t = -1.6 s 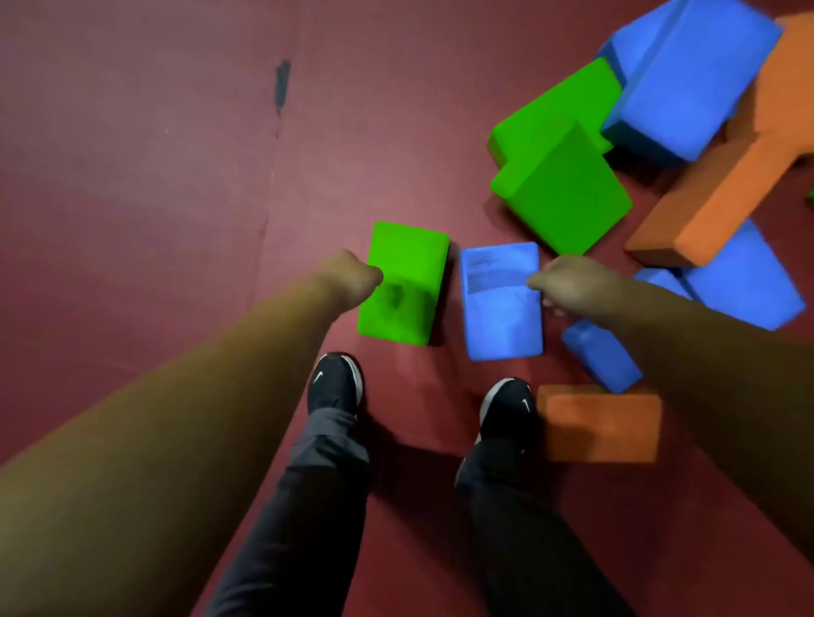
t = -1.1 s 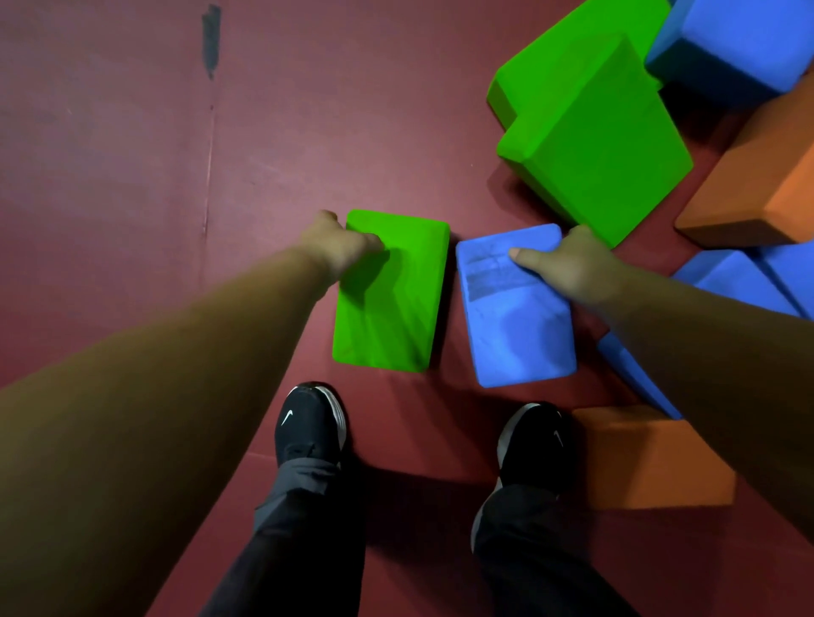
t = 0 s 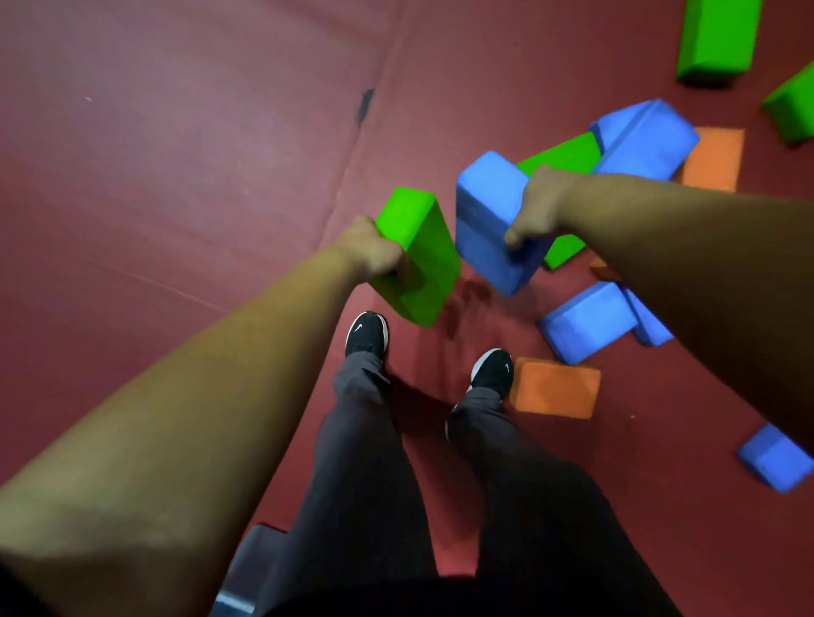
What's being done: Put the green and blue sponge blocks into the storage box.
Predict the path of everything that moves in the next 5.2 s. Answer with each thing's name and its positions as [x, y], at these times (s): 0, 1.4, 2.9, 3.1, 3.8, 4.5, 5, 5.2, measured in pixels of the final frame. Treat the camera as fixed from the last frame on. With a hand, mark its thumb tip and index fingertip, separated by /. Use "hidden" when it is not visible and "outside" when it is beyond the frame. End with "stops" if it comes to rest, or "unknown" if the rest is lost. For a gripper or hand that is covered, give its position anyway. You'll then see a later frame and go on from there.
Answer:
green sponge block: [418, 254] outside outside outside outside outside outside outside
blue sponge block: [499, 223] outside outside outside outside [294, 598] stops
left hand: [405, 270]/[380, 240] outside outside outside outside outside outside outside
right hand: [505, 242]/[541, 225] outside outside outside outside outside outside outside

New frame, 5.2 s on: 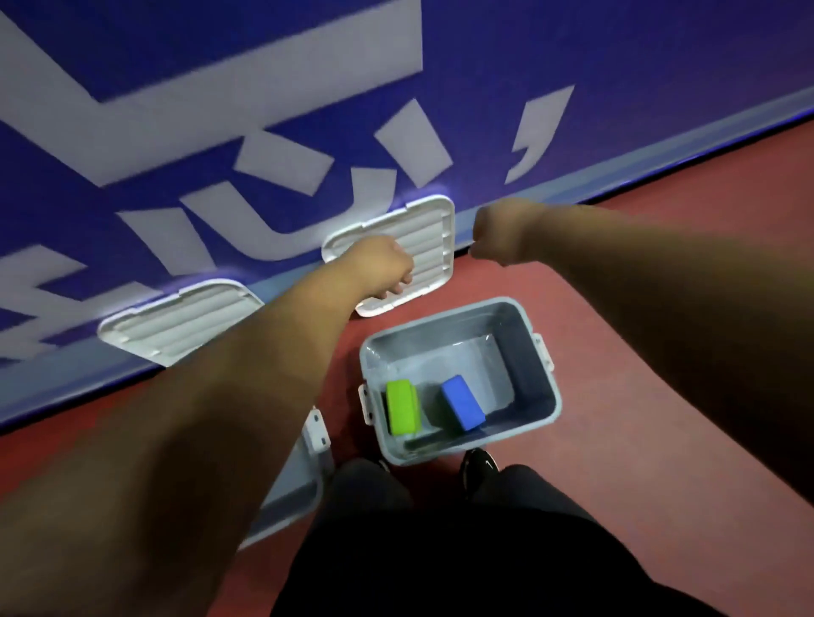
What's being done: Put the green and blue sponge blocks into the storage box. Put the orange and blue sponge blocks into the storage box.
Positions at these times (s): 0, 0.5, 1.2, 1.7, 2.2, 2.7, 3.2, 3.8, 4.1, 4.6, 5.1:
left hand: [403, 269]/[410, 278] [386, 192]/[397, 209] outside outside outside outside outside outside outside outside outside
right hand: [480, 247]/[496, 253] [501, 178]/[493, 202] outside outside outside outside outside outside outside outside outside

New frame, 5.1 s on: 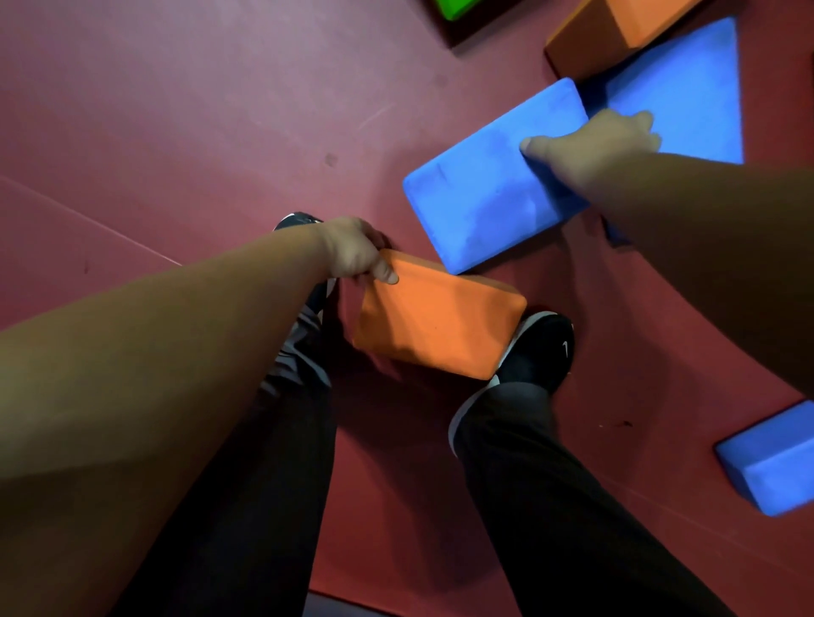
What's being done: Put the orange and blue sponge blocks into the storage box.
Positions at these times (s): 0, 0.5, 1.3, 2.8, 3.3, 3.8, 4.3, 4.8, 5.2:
orange sponge block: [438, 315] [430, 349] [449, 211] hidden hidden hidden hidden outside outside
blue sponge block: [499, 176] [472, 205] [709, 124] hidden hidden hidden hidden hidden outside
left hand: [392, 281]/[383, 249] [404, 314]/[403, 288] [549, 177]/[428, 56] unknown
right hand: [524, 139]/[589, 138] [480, 169]/[542, 141] [754, 187]/outside unknown

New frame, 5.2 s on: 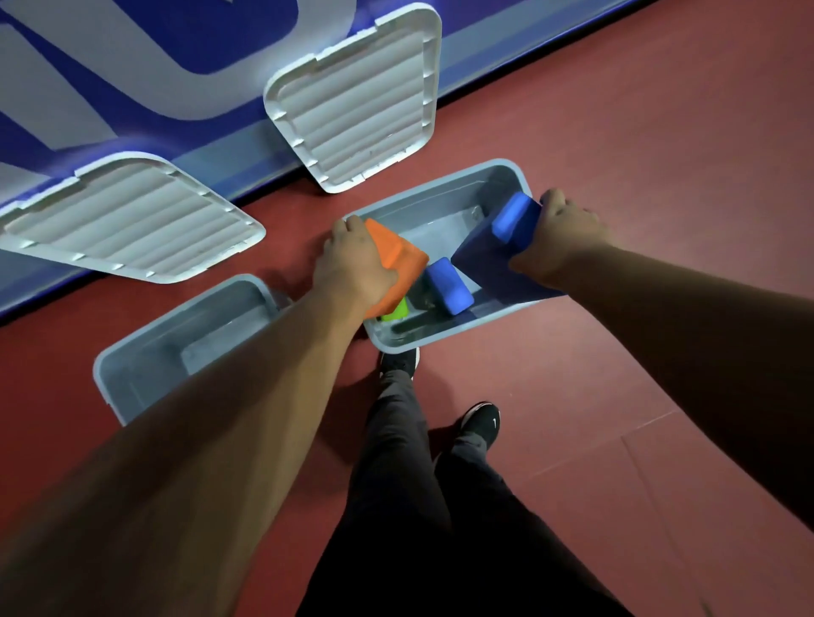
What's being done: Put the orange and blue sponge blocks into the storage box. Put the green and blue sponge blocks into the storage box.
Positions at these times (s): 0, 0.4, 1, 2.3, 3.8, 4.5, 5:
orange sponge block: [392, 265] [391, 221] [408, 232] [446, 261] hidden hidden hidden
blue sponge block: [505, 251] [455, 202] [444, 217] [554, 264] hidden hidden hidden
left hand: [399, 273]/[358, 235] [396, 234]/[366, 201] [404, 238]/[398, 210] outside outside outside outside
right hand: [514, 262]/[548, 214] [473, 215]/[489, 176] [461, 222]/[455, 195] outside outside outside outside

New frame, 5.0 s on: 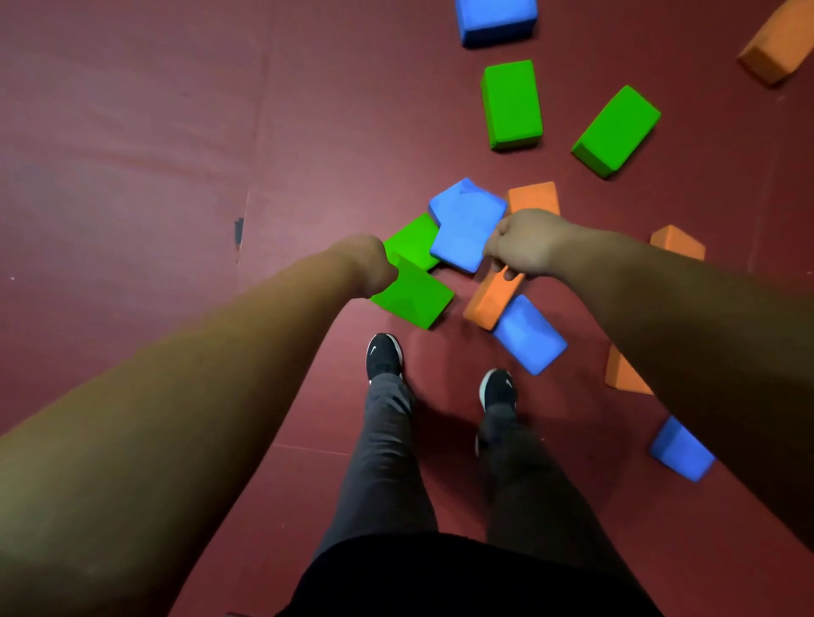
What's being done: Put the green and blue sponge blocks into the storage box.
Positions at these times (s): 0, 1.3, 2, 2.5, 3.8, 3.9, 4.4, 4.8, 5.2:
green sponge block: [412, 294] [415, 291] [420, 296] [479, 235] hidden hidden outside outside outside
blue sponge block: [468, 228] [468, 228] [474, 227] [559, 220] hidden hidden outside outside outside
left hand: [385, 271]/[376, 284] [419, 283]/[388, 265] [428, 293]/[398, 278] [500, 231]/[471, 192] unknown
right hand: [495, 251]/[496, 271] [463, 261]/[470, 263] [473, 250]/[491, 253] [539, 215]/[555, 170] unknown

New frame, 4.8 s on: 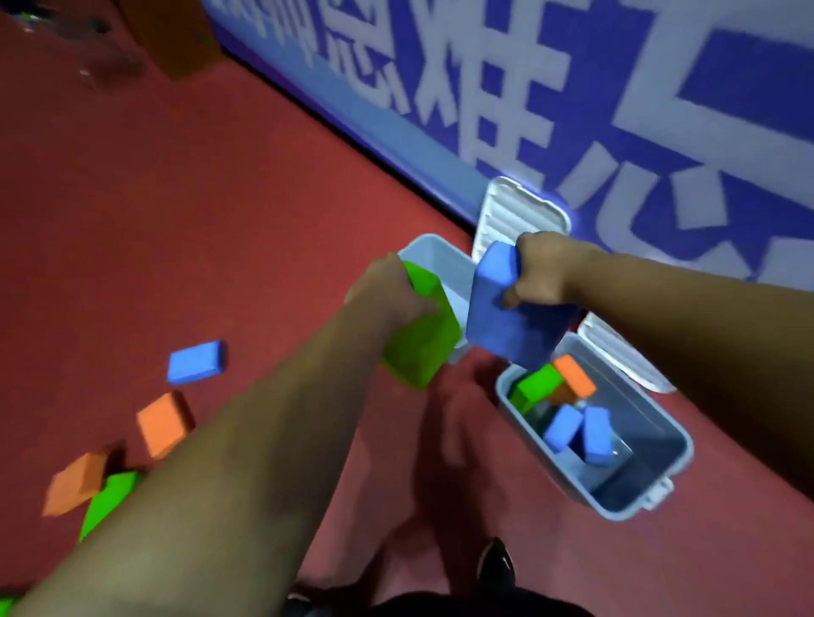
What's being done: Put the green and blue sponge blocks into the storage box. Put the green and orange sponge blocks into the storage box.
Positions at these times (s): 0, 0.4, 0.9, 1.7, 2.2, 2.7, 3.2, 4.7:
green sponge block: [422, 327] [578, 351] [576, 341] [592, 410] [607, 457] [600, 466] [588, 455] [588, 455]
blue sponge block: [518, 307] [691, 366] [682, 377] [658, 434] [663, 459] [624, 426] stops
left hand: [439, 307]/[396, 278] [618, 334]/[582, 285] [614, 321]/[586, 287] [623, 396]/[617, 370] [616, 463]/[636, 438] [604, 438]/[609, 430] [624, 422]/[618, 416] [417, 164]/[417, 181]
right hand: [496, 309]/[527, 272] [697, 348]/[738, 338] [686, 346]/[719, 341] [666, 409]/[708, 419] [678, 438]/[717, 454] [664, 453]/[658, 456] [693, 430]/[688, 440] [517, 129]/[518, 151]

